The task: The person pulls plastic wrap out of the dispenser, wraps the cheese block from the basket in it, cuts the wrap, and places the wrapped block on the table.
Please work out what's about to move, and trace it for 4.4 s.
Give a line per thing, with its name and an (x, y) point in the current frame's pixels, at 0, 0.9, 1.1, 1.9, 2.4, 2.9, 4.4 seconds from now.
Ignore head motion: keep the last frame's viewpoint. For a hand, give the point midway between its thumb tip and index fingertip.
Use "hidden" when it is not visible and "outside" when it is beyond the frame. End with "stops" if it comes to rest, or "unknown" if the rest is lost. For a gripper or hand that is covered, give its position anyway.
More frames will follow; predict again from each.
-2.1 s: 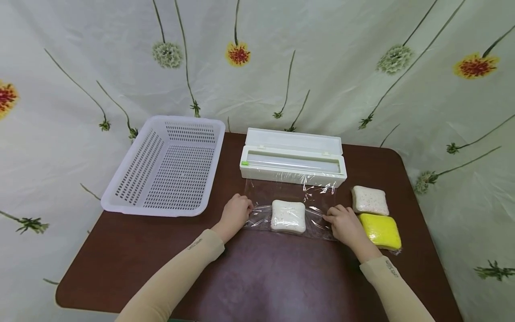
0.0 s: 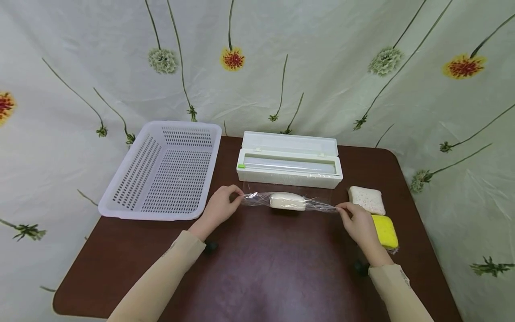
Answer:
white cheese block: (287, 201) (287, 186) stops
clear plastic wrap sheet: (288, 199) (288, 186) stops
left hand: (233, 197) (236, 173) (236, 173) (235, 166) stops
right hand: (327, 209) (323, 180) (323, 177) (320, 177) (320, 178) (311, 171) (236, 168)

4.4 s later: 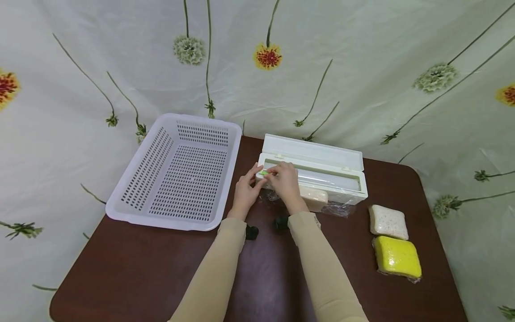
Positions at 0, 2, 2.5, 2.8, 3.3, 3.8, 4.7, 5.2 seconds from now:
white cheese block: (312, 199) (312, 199) (312, 199) (312, 199) (311, 200) (312, 213) (312, 251) (312, 250)
clear plastic wrap sheet: (312, 200) (312, 200) (312, 200) (312, 200) (311, 201) (312, 214) (312, 252) (313, 251)
green slide cutter: (264, 173) hidden (369, 193) stops
left hand: (255, 173) (255, 173) (256, 172) (252, 178) (256, 184) (253, 192) (253, 230) (259, 226)

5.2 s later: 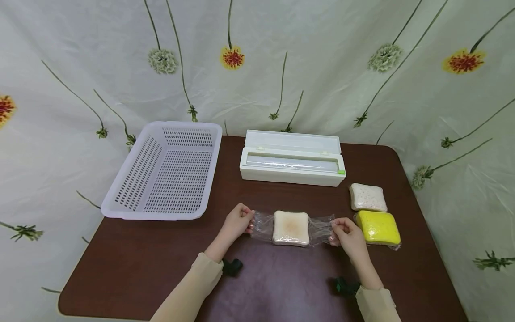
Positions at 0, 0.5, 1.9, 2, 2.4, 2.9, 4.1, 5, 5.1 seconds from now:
white cheese block: (291, 228) (291, 228) (293, 228) (293, 228) (290, 228) (290, 228) (298, 233) (372, 257) (383, 261)
clear plastic wrap sheet: (291, 229) (293, 228) (294, 228) (293, 228) (290, 228) (290, 228) (298, 233) (372, 257) (383, 261)
left hand: (243, 213) (249, 209) (279, 226) (277, 224) (267, 224) (267, 232) (276, 217) (271, 225) (270, 224)
right hand: (322, 223) (320, 221) (290, 219) (288, 220) (281, 225) (291, 228) (296, 223) (366, 259) (377, 262)

